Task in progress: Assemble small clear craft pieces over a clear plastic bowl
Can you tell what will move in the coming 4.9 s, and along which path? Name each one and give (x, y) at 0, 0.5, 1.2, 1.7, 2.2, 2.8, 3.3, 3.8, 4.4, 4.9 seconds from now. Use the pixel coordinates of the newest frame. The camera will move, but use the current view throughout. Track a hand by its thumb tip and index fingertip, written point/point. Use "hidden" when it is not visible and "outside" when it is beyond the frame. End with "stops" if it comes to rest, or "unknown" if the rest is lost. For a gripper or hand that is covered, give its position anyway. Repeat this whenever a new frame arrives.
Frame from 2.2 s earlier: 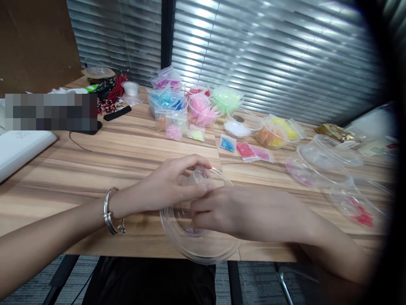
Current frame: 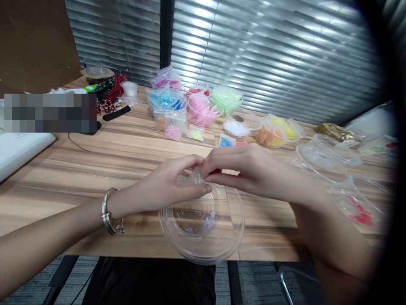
left hand: (213, 187)/(209, 177) (213, 188)/(211, 174) (210, 185)/(211, 170) (210, 184)/(212, 170) (211, 184)/(211, 170) (211, 182)/(210, 167) (215, 185)/(215, 169) (214, 187)/(213, 171) (211, 189)/(210, 170) (213, 194)/(213, 173)
right hand: (207, 181)/(203, 183) (208, 183)/(203, 184) (203, 201)/(194, 211) (200, 196)/(192, 205) (197, 195)/(189, 205) (211, 225)/(209, 229) (212, 178)/(200, 180) (211, 178)/(202, 178) unknown

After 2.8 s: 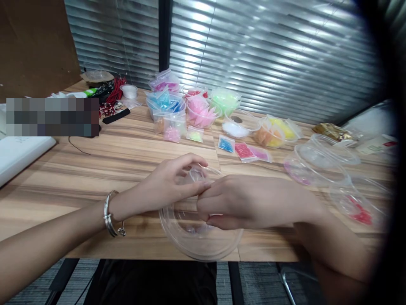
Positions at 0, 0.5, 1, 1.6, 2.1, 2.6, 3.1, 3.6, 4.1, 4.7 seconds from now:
left hand: (211, 183)/(209, 168) (215, 187)/(214, 171) (214, 188)/(213, 172) (211, 190)/(210, 171) (212, 195)/(213, 175) (213, 191)/(212, 173) (211, 189)/(211, 173) (212, 188)/(211, 172) (212, 190)/(211, 171) (214, 193)/(212, 176)
right hand: (211, 226)/(209, 230) (211, 179)/(200, 181) (210, 179)/(201, 179) unknown

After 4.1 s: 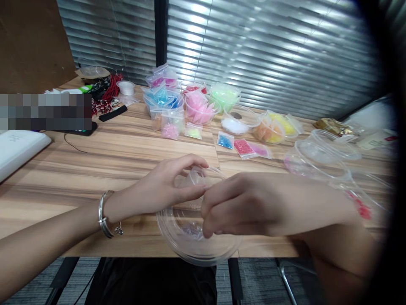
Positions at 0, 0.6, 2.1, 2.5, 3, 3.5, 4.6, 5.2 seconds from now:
right hand: (219, 234)/(214, 248) (210, 177)/(194, 174) (199, 223)/(200, 229) (196, 223)/(201, 225) (219, 192)/(207, 191) (215, 171)/(213, 171) (203, 222)/(200, 229) (201, 230)/(199, 235)

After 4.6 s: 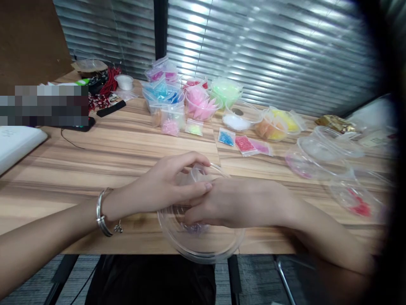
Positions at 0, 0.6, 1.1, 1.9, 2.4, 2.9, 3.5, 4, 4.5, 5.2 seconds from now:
left hand: (213, 187)/(213, 170) (214, 187)/(215, 170) (214, 188)/(215, 171) (212, 185)/(211, 158) (210, 188)/(212, 163) (212, 187)/(213, 165) (212, 187)/(214, 163) (212, 186)/(211, 160) (212, 186)/(214, 162) (212, 179)/(210, 159)
right hand: (204, 220)/(200, 226) (202, 227)/(200, 233) (200, 222)/(201, 226) (225, 237)/(224, 254) (220, 193)/(215, 201) (218, 179)/(211, 187) (212, 171)/(197, 182) unknown

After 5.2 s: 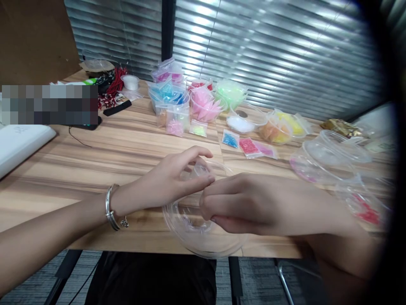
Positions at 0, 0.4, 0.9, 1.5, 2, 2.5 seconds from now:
right hand: (218, 224)/(223, 229) (232, 173)/(228, 175) (226, 168)/(224, 169) (221, 169)/(220, 168) (217, 168)/(208, 168) (216, 171)/(206, 166)

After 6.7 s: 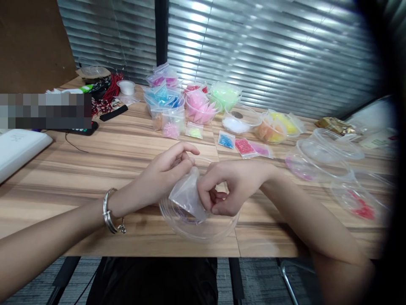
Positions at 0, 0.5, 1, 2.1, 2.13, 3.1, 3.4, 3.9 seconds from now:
small clear zip bag: (189, 195) (193, 197) (191, 200) (196, 183) (196, 183) (201, 186) (201, 185) (197, 180)
clear plastic bowl: (199, 203) (199, 203) (194, 205) (204, 194) stops
left hand: (196, 158)/(199, 154) (198, 168)/(207, 164) (189, 188)/(197, 178) (184, 169)/(195, 149) (184, 169)/(196, 150) (188, 169)/(198, 151) (188, 166)/(198, 153) (187, 165)/(198, 153)
right hand: (213, 210)/(210, 211) (205, 177)/(203, 174) (200, 176)/(198, 173) (198, 160)/(194, 159) (199, 160)/(195, 160) (205, 162)/(190, 164) (205, 159)/(190, 161) (202, 149)/(201, 153)

